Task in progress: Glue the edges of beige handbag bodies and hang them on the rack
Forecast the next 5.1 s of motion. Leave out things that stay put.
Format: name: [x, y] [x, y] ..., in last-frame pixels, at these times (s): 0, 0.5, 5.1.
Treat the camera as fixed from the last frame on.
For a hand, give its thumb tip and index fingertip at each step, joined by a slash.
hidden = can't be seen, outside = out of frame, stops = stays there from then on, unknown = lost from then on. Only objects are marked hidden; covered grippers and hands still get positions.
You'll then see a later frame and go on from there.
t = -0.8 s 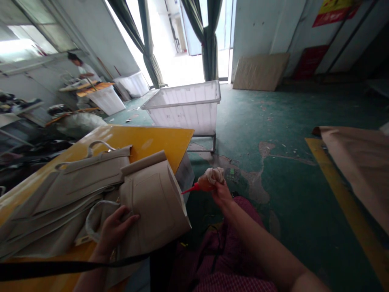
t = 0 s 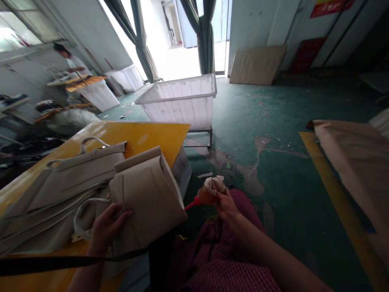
beige handbag body: [145, 203] [135, 210] [89, 167]
glue bottle with red nozzle: [208, 194] [210, 192] [226, 182]
left hand: [130, 211]/[123, 213] [109, 225]/[104, 226] [87, 194]/[78, 207]
right hand: [212, 189]/[216, 185] [216, 189]/[219, 183] [233, 182]/[230, 174]

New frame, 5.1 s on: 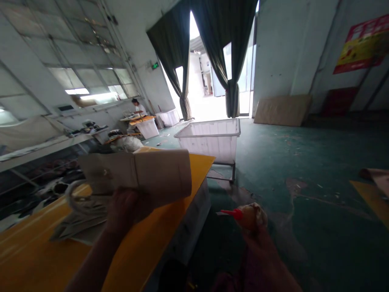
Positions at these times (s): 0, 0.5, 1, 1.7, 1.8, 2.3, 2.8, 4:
beige handbag body: [149, 178] [155, 200] [148, 220] [151, 233] [148, 234] [143, 235] [142, 236] [142, 242]
glue bottle with red nozzle: [248, 216] [224, 219] [193, 223] [214, 251] [224, 236] [211, 193] [206, 189] [215, 211]
left hand: [144, 197]/[136, 205] [146, 225]/[150, 230] [121, 211]/[115, 218] [131, 221]/[127, 217] [125, 224]/[121, 219] [112, 235]/[111, 226] [108, 231]/[109, 227] [108, 246]/[111, 236]

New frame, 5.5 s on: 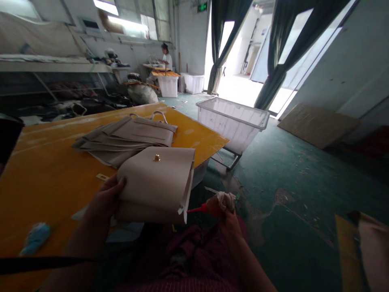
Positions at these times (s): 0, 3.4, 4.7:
beige handbag body: [155, 185] [174, 172] [173, 172]
glue bottle with red nozzle: [216, 205] [224, 196] [220, 193]
left hand: [128, 181]/[127, 176] [159, 165]/[157, 166] [158, 166]/[157, 167]
right hand: [220, 203]/[225, 197] [230, 194]/[230, 193] [224, 190]/[228, 186]

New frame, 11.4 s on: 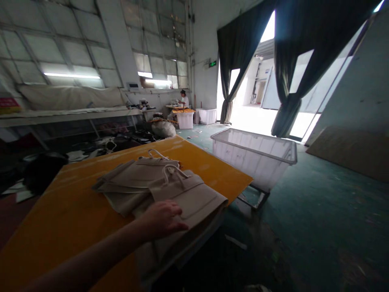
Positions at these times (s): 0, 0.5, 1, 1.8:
beige handbag body: [182, 213] [192, 228] [192, 233] [196, 230]
glue bottle with red nozzle: hidden outside [266, 267] [267, 214]
left hand: [178, 216]/[179, 211] [195, 206]/[197, 204] [199, 188]/[190, 196] [200, 186]/[192, 193]

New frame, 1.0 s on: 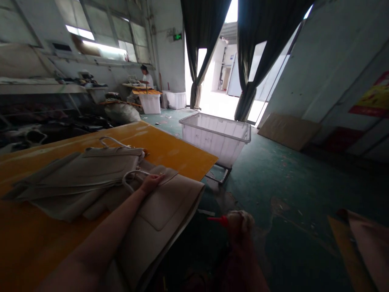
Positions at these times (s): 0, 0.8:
glue bottle with red nozzle: [225, 225] [226, 185]

